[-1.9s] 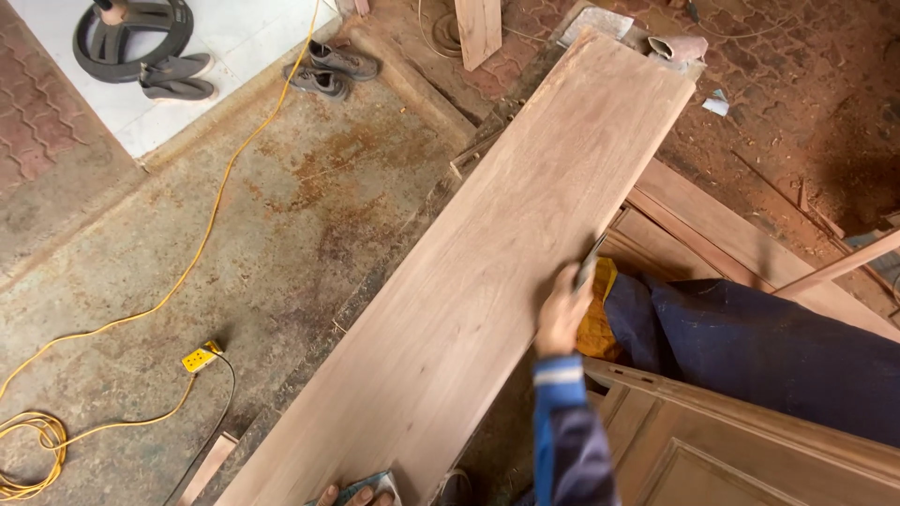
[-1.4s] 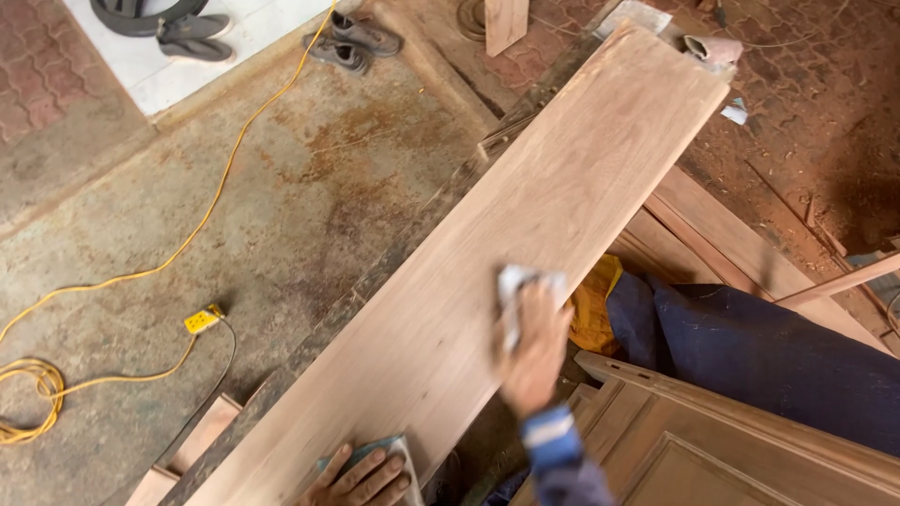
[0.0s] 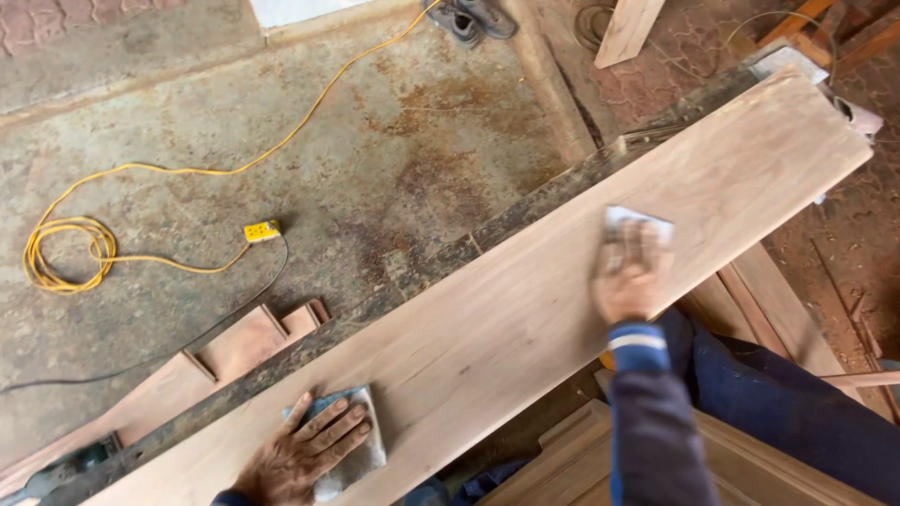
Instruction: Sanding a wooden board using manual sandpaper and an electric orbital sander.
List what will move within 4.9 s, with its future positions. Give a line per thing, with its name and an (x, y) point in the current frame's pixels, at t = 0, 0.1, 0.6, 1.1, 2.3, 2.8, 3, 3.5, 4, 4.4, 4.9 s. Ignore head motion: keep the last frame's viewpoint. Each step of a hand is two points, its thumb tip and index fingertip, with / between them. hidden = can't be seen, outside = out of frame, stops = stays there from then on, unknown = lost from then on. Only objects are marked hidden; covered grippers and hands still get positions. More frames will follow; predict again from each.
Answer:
small folded gray sandpaper: (638, 231) (563, 246) (526, 346) (465, 395) (542, 394) (626, 340) (548, 398) (600, 367) (449, 425) outside (226, 431)
large gray and blue sandpaper pad: (342, 439) (339, 435) (182, 478) (165, 484) (287, 424) (286, 441) (286, 448) (284, 466) (290, 471) outside outside
left hand: (329, 477)/(363, 426) (326, 481)/(363, 424) outside/(224, 460) outside/(188, 469) (288, 438)/(306, 421) unknown
right hand: (555, 257)/(570, 235) (510, 279)/(523, 251) (476, 368)/(506, 342) (431, 451)/(456, 425) (528, 405)/(534, 389) (614, 347)/(586, 350) (551, 401)/(553, 383) (578, 368)/(596, 367) (417, 436)/(446, 409) outside (143, 497)/(147, 455)

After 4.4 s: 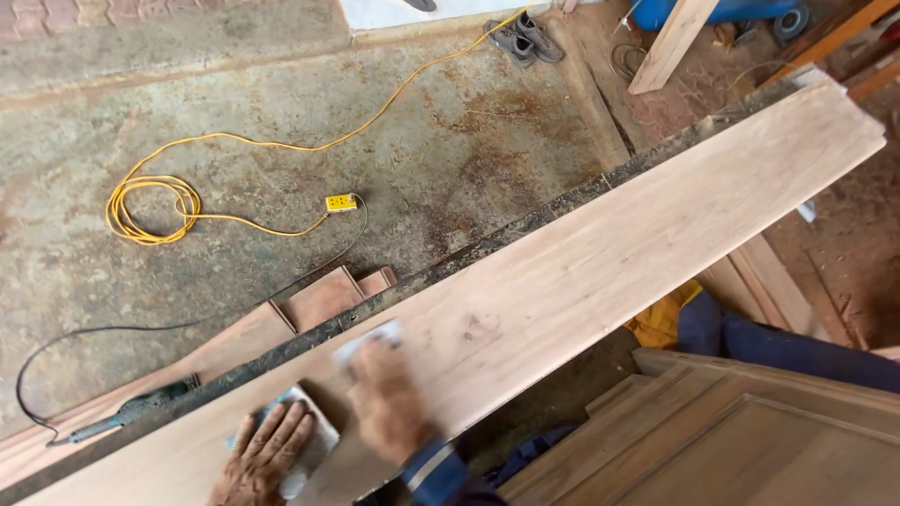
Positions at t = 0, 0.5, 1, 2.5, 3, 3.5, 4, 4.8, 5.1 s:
small folded gray sandpaper: (368, 346) (499, 260) (618, 232) (375, 443) (434, 411) (604, 354) (644, 330) (645, 321) (695, 284)
large gray and blue sandpaper pad: (291, 437) (274, 446) (274, 463) (289, 447) (301, 448) (516, 356) (530, 344) (520, 338) (507, 339)
left hand: (291, 470)/(313, 414) (273, 481)/(293, 414) (283, 494)/(290, 434) (290, 490)/(305, 426) (302, 489)/(322, 433) (516, 389)/(538, 351) (518, 370)/(549, 338) (516, 360)/(533, 338) (505, 360)/(520, 343)
right hand: (368, 383)/(376, 347) (419, 316)/(425, 283) (590, 245)/(589, 232) (415, 442)/(411, 410) (406, 464)/(418, 422) (580, 363)/(602, 355) (638, 337)/(637, 327) (655, 321)/(645, 316) (686, 289)/(667, 289)

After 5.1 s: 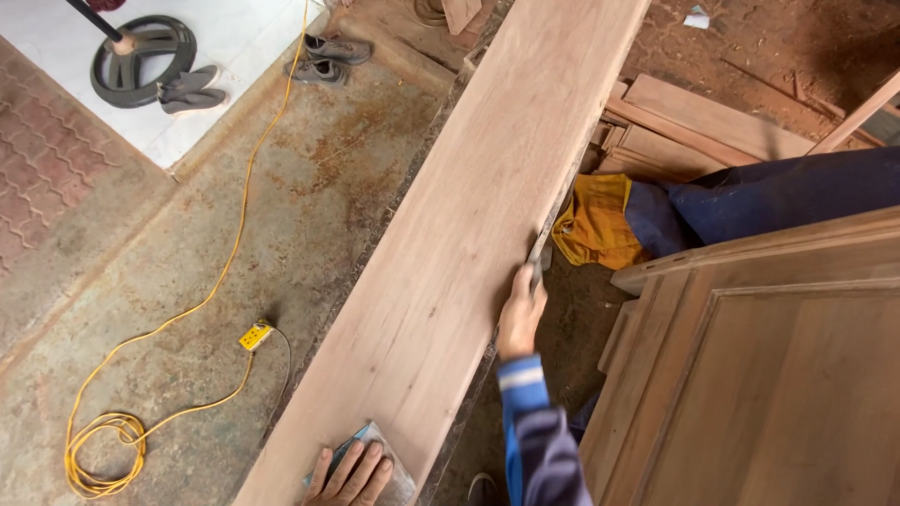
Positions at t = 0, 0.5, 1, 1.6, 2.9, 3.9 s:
small folded gray sandpaper: (537, 257) (519, 279) (418, 495) outside outside outside
large gray and blue sandpaper pad: (368, 465) (370, 482) outside outside outside outside
left hand: (378, 490)/(385, 459) outside/(384, 460) outside/(351, 497) outside outside outside
right hand: (524, 277)/(520, 274) (508, 299)/(526, 275) outside/(435, 480) outside outside outside

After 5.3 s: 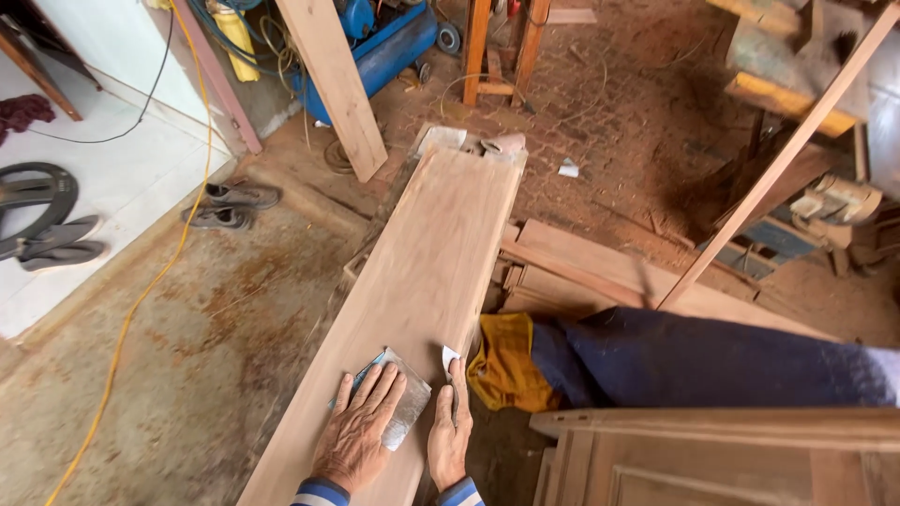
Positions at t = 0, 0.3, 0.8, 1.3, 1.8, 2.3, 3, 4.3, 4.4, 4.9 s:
small folded gray sandpaper: (450, 364) (478, 278) (508, 200) (512, 167) (455, 301) (522, 171) (336, 469) (384, 443) (383, 445) outside
large gray and blue sandpaper pad: (391, 396) (423, 315) (458, 247) (476, 191) (408, 336) (485, 178) outside outside outside outside
left hand: (392, 430)/(402, 372) (422, 348)/(430, 300) (469, 269)/(466, 232) (484, 214)/(484, 178) (437, 348)/(430, 325) (491, 199)/(488, 165) outside outside outside outside
right hand: (447, 385)/(456, 360) (476, 296)/(484, 281) (505, 209)/(507, 203) (507, 182)/(513, 172) (470, 294)/(472, 278) (518, 175)/(523, 168) (383, 488)/(335, 468) (408, 431)/(384, 456) (418, 434)/(375, 459) outside

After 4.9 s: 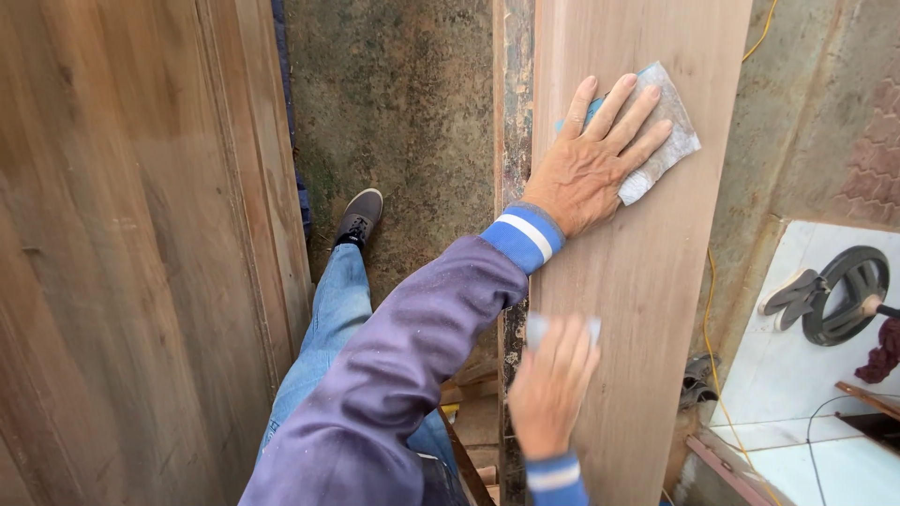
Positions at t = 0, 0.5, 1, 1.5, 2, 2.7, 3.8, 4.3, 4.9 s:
small folded gray sandpaper: (562, 333) (564, 395) (568, 241) (609, 77) (567, 222) (638, 211) (676, 309) (639, 463) (556, 491)
large gray and blue sandpaper pad: (640, 131) (653, 49) outside outside outside outside (648, 142) (631, 308) (634, 302)
left hand: (619, 170)/(665, 119) (631, 92)/(684, 39) outside outside outside outside (614, 189)/(682, 134) (603, 339)/(664, 305) (604, 335)/(662, 302)
right hand: (528, 350)/(562, 320) (524, 392)/(568, 372) (526, 265)/(574, 225) (540, 115)/(582, 55) (525, 232)/(573, 193) (599, 231)/(644, 196) (633, 321)/(683, 296) (607, 469)/(632, 456) (522, 504)/(557, 482)

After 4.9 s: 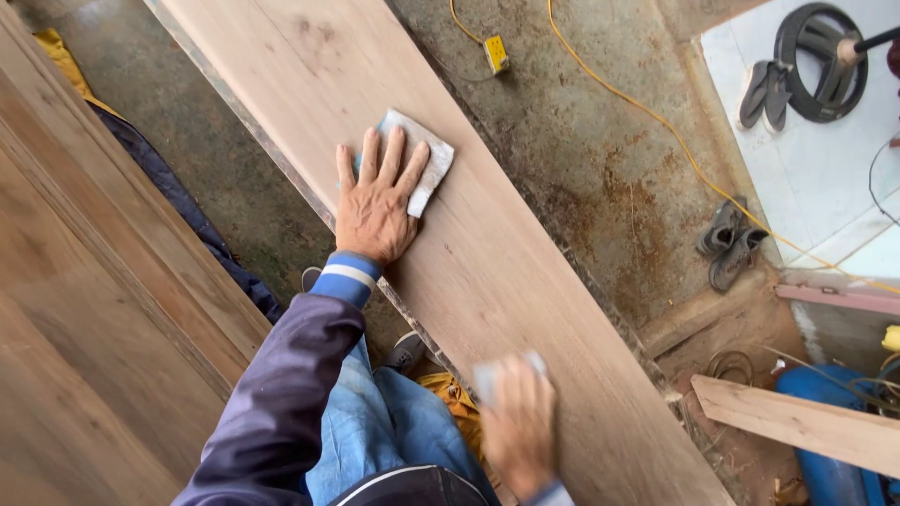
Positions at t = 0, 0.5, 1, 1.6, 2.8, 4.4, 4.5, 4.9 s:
small folded gray sandpaper: (508, 375) (514, 401) (530, 416) (561, 381) (681, 424) outside outside outside
large gray and blue sandpaper pad: (406, 160) (411, 162) (406, 166) (409, 165) (359, 158) hidden (412, 165) (428, 161)
left hand: (414, 205)/(424, 143) (414, 209)/(425, 144) (414, 216)/(428, 148) (409, 211)/(426, 152) (389, 168)/(386, 155) unknown
right hand: (484, 406)/(501, 366) (489, 417)/(505, 384) (502, 434)/(517, 400) (528, 416)/(556, 376) (648, 431)/(680, 421) outside outside outside

